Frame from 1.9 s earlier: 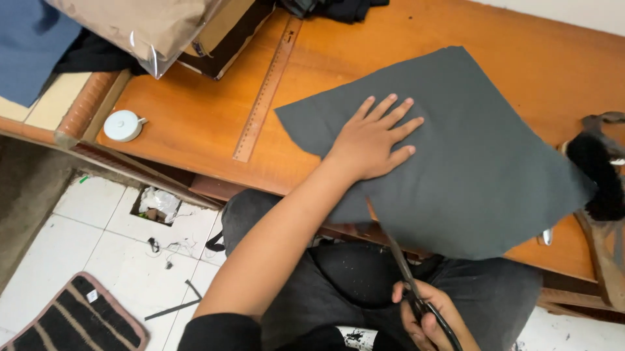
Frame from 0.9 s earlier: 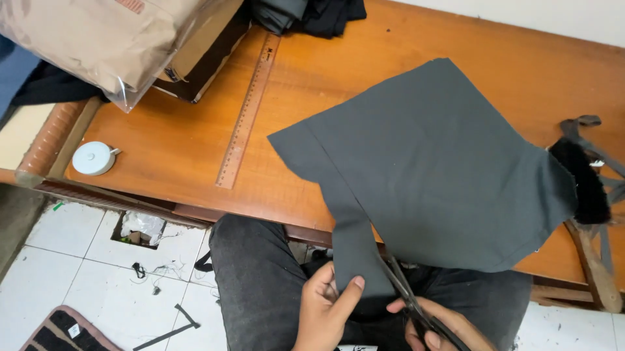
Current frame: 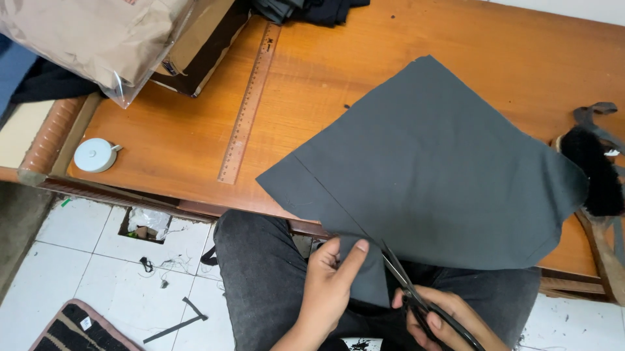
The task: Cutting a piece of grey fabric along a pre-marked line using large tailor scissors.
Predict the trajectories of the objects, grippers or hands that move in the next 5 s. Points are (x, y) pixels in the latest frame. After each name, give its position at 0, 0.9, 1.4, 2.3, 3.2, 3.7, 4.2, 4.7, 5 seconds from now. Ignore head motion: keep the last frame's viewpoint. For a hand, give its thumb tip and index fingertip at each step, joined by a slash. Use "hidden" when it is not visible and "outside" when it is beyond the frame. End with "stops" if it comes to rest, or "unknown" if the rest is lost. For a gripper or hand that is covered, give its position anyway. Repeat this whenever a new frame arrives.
grey fabric piece: (428, 175) (418, 180) (414, 181) (414, 184) (412, 184) (410, 187) stops
large black tailor scissors: (414, 297) (402, 289) (402, 290) (403, 293) (403, 294) (397, 297) stops
left hand: (362, 243)/(340, 269) (361, 253)/(335, 281) (359, 256)/(338, 286) (360, 258)/(342, 288) (359, 261)/(335, 291) (361, 268)/(337, 294) (359, 269)/(330, 297) (364, 274)/(325, 298) (363, 274)/(327, 300)
right hand: (425, 307)/(394, 308) (400, 299)/(384, 298) (401, 300)/(388, 302) (401, 304)/(389, 307) (397, 303)/(389, 309) (397, 309)/(383, 318) (394, 307)/(391, 318) (400, 314)/(384, 319) (395, 305)/(386, 319)

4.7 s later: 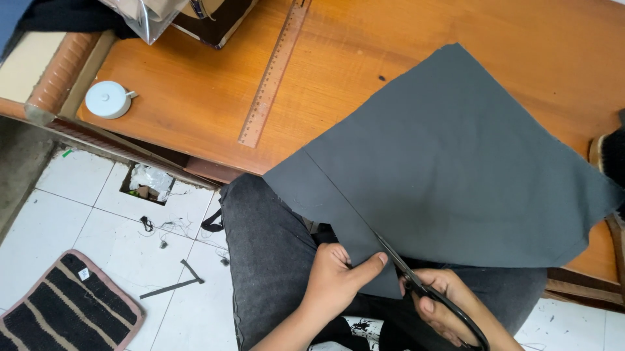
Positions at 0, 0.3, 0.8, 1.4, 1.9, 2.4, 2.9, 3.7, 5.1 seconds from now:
left hand: (384, 255)/(343, 274) (384, 255)/(345, 277) (364, 239)/(356, 254) (360, 238)/(322, 263) (361, 239)/(321, 264) stops
right hand: (420, 298)/(397, 301) (413, 289)/(398, 302) (408, 291)/(399, 303) (414, 291)/(389, 296) (418, 286)/(391, 296) (414, 286)/(394, 300) (418, 284)/(393, 298) (412, 290)/(391, 297) (440, 298)/(383, 298)

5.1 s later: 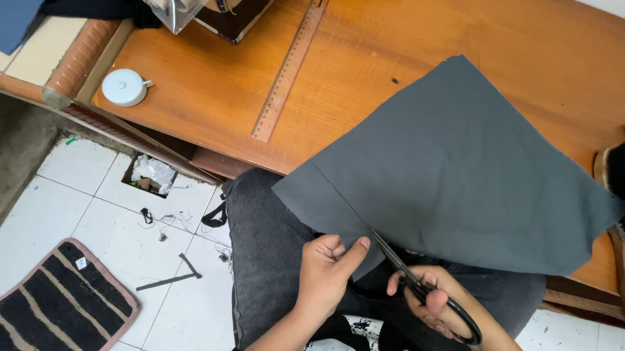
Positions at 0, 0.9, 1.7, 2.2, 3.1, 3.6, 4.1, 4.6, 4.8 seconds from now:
large black tailor scissors: (412, 282) (413, 284) (413, 285) (420, 295) (414, 292) (404, 281) stops
left hand: (365, 238)/(323, 261) (366, 243)/(321, 265) (362, 244)/(320, 266) (357, 240)/(324, 261) (353, 239)/(314, 261) (357, 243)/(318, 266) (363, 250)/(328, 274) stops
right hand: (446, 297)/(387, 297) (449, 299)/(386, 295) (452, 305)/(387, 302) (460, 308)/(395, 312) (441, 310)/(387, 306) (429, 294)/(380, 293) (416, 294)/(375, 295) (417, 291)/(382, 297) (411, 294)/(380, 299)

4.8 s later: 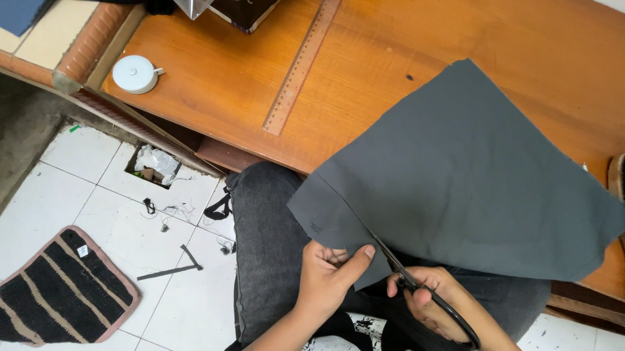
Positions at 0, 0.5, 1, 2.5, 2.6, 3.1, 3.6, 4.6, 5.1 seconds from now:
grey fabric piece: (458, 185) (457, 186) (457, 190) (489, 144) (481, 143) (472, 159) (466, 156) (454, 154) (452, 155)
large black tailor scissors: (410, 282) (409, 282) (426, 297) (603, 190) (536, 233) (438, 272) (435, 261) (421, 248) (424, 247)
left hand: (372, 246)/(336, 272) (370, 249)/(352, 264) (368, 245)/(369, 233) (368, 184)/(337, 152) (362, 197)/(325, 182) (373, 204)/(374, 203) (368, 203)/(370, 211) (367, 207)/(363, 216) (365, 207)/(362, 215)
right hand: (423, 295)/(388, 298) (441, 297)/(377, 293) (439, 308)/(386, 297) (585, 186)/(541, 164) (538, 241)/(469, 226) (449, 293)/(418, 266) (439, 276)/(413, 256) (425, 260)/(401, 244) (428, 258)/(403, 243)

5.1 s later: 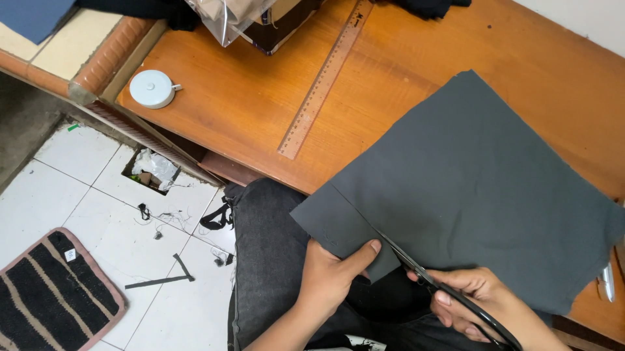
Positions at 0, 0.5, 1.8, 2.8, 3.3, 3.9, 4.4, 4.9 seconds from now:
left hand: (376, 241)/(373, 248) (377, 241)/(373, 244) (379, 248)/(375, 245) (379, 250)/(374, 248) (384, 256)/(376, 250) (355, 242)/(359, 243) (364, 247)/(356, 259) (362, 245)/(355, 265)
right hand: (434, 294)/(408, 275) (437, 298)/(411, 279) (430, 295)/(407, 287) (424, 301)/(403, 292) (432, 302)/(402, 296) (421, 300)/(406, 305) (430, 300)/(404, 300) (423, 298)/(405, 302)

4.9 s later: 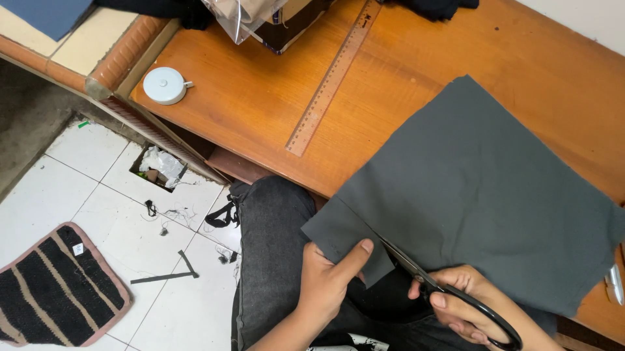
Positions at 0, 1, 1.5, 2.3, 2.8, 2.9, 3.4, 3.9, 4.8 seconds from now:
left hand: (368, 241)/(360, 261) (381, 248)/(375, 257) (386, 250)/(381, 259) (388, 256)/(380, 264) (388, 259)/(383, 264) (388, 259)/(382, 266) (390, 264)/(385, 271) (391, 266)/(387, 273) (396, 269)/(399, 289)
right hand: (428, 296)/(409, 299) (436, 296)/(406, 299) (444, 297)/(403, 299) (425, 296)/(405, 301) (430, 304)/(401, 300) (426, 298)/(403, 301) (442, 315)/(399, 303) (427, 302)/(399, 303) (444, 316)/(397, 302)

